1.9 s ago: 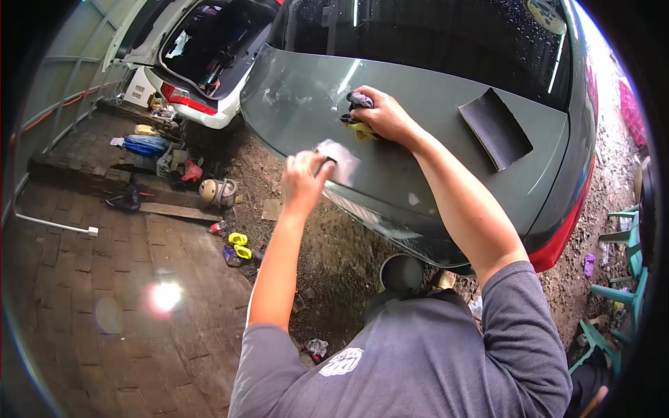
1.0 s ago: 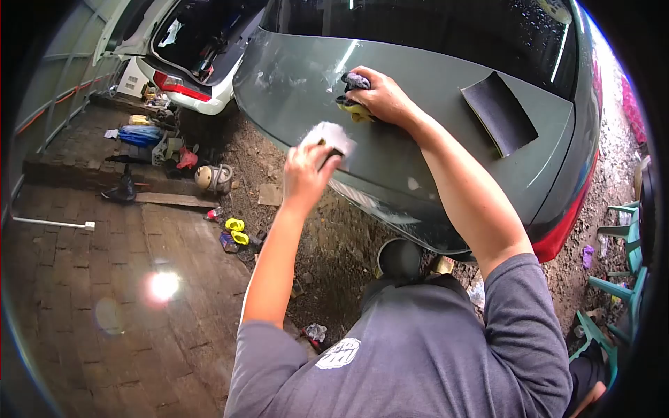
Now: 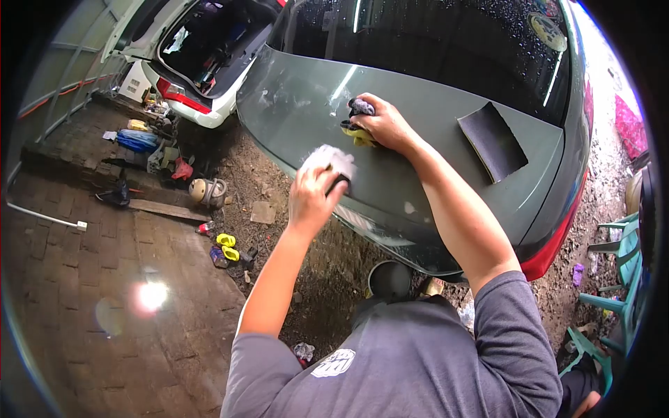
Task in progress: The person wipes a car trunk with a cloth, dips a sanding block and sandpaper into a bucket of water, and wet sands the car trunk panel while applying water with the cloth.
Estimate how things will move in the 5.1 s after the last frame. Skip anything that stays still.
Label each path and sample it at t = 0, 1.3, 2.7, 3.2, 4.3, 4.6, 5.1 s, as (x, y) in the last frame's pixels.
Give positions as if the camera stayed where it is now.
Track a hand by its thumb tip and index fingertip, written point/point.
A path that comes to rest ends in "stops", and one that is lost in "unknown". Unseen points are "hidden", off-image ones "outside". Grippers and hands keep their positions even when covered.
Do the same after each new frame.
black and yellow cloth: (360, 121) (364, 121) (363, 123) (362, 122) (278, 162) (361, 193) (371, 285)
sanding block wrapped in black sandpaper: (337, 183) (327, 181) (309, 168) (321, 178) (278, 280) (276, 276) (322, 289)
left hand: (345, 186)/(335, 173) (335, 184)/(325, 174) (317, 171)/(310, 163) (329, 181)/(320, 172) (280, 280)/(277, 274) (279, 278)/(279, 271) (314, 277)/(321, 279)
right hand: (354, 118)/(355, 105) (353, 122)/(352, 109) (351, 122)/(348, 111) (352, 122)/(350, 110) (269, 171)/(272, 158) (341, 197)/(340, 176) (363, 278)/(371, 276)

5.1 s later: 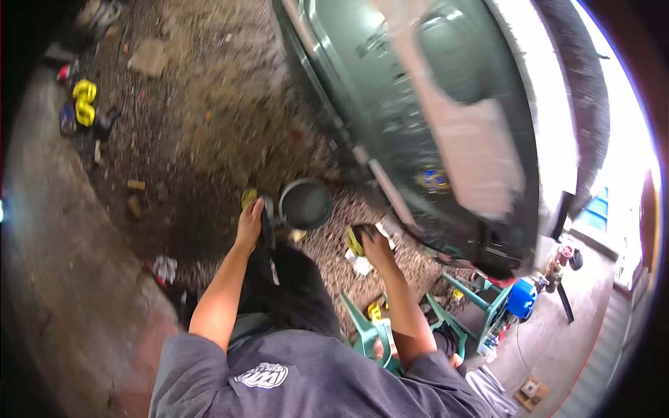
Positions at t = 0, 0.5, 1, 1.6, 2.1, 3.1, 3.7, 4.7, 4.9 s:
black and yellow cloth: (360, 238) (303, 209) (305, 212) (374, 233) (563, 85) (578, 90) (576, 143) (568, 125) (567, 125)
sanding block wrapped in black sandpaper: (267, 222) (282, 245) (283, 240) (236, 203) (179, 117) (532, 153) (555, 144) (550, 135) (553, 129)
left hand: (259, 198)/(262, 201) (277, 231)/(281, 234) (278, 224)/(283, 228) (241, 189)/(226, 162) (167, 103)/(183, 64) (528, 126)/(524, 117) (564, 143)/(573, 146) (559, 126)/(567, 132) (556, 124)/(566, 133)
right hand: (362, 230)/(363, 225) (301, 205)/(306, 203) (303, 210)/(308, 207) (380, 241)/(387, 220) (589, 103)/(608, 121) (516, 172)/(556, 169) (545, 156)/(558, 143) (540, 146)/(554, 131) (545, 143)/(559, 129)

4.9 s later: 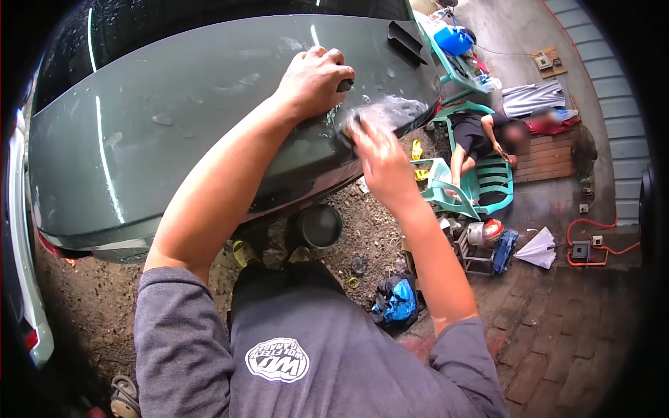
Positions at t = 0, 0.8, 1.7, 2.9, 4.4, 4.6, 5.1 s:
black and yellow cloth: (344, 85) (344, 88) (343, 88) (344, 88) (305, 67) (305, 68) (313, 72)
left hand: (339, 93)/(348, 79) (339, 96)/(349, 83) (344, 97)/(342, 86) (340, 90)/(343, 87) (328, 71)/(330, 67) (328, 73)/(330, 67) (334, 79)/(337, 73)
right hand: (362, 152)/(353, 125) (360, 139)/(352, 114) (355, 138)/(353, 119) (359, 141)/(350, 122) (357, 129)/(359, 111) (356, 145)/(357, 127) (352, 154)/(353, 136)

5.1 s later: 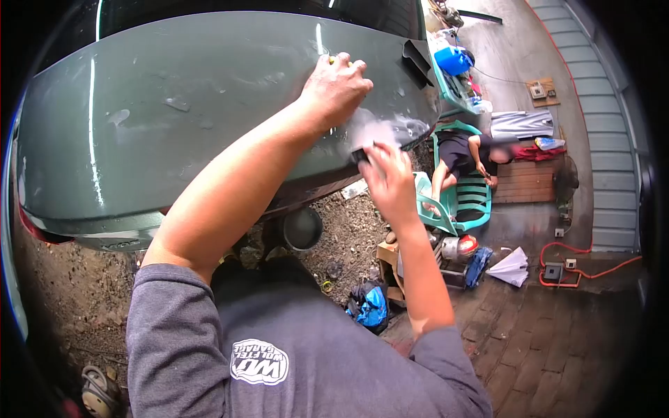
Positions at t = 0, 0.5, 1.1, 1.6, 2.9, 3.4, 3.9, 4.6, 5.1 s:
black and yellow cloth: (338, 82) (338, 81) (339, 82) (339, 83) (339, 84) (339, 84) (339, 84) (362, 89) (401, 108)
sanding block wrapped in black sandpaper: (362, 157) (365, 135) (372, 134) (366, 152) (384, 145) (383, 149) (371, 157) (390, 145) (404, 258)
left hand: (355, 91)/(359, 85) (353, 97)/(360, 87) (355, 98)/(361, 90) (355, 97)/(359, 90) (356, 97)/(361, 88) (356, 97)/(360, 89) (357, 98)/(360, 90) (357, 97)/(379, 64) (413, 130)/(403, 96)
right hand: (364, 168)/(366, 150) (367, 141)/(372, 126) (377, 137)/(383, 125) (371, 157)/(377, 144) (382, 134)/(388, 127) (380, 143)/(387, 134) (372, 162)/(381, 152) (384, 135)/(392, 128) (402, 249)/(406, 241)

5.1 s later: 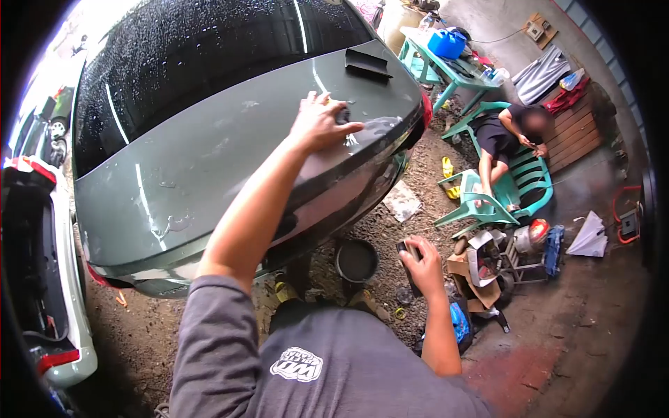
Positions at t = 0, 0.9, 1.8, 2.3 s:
black and yellow cloth: (341, 116) (215, 217) (177, 205) (177, 205)
sanding block wrapped in black sandpaper: (409, 263) (452, 255) (388, 207) (390, 166)
left hand: (360, 129)/(343, 104) (226, 234)/(218, 198) (381, 216)/(371, 207) (405, 182)/(395, 178)
right hand: (403, 254)/(408, 244) (447, 248)/(446, 238) (395, 176)/(373, 172) (398, 165)/(377, 168)

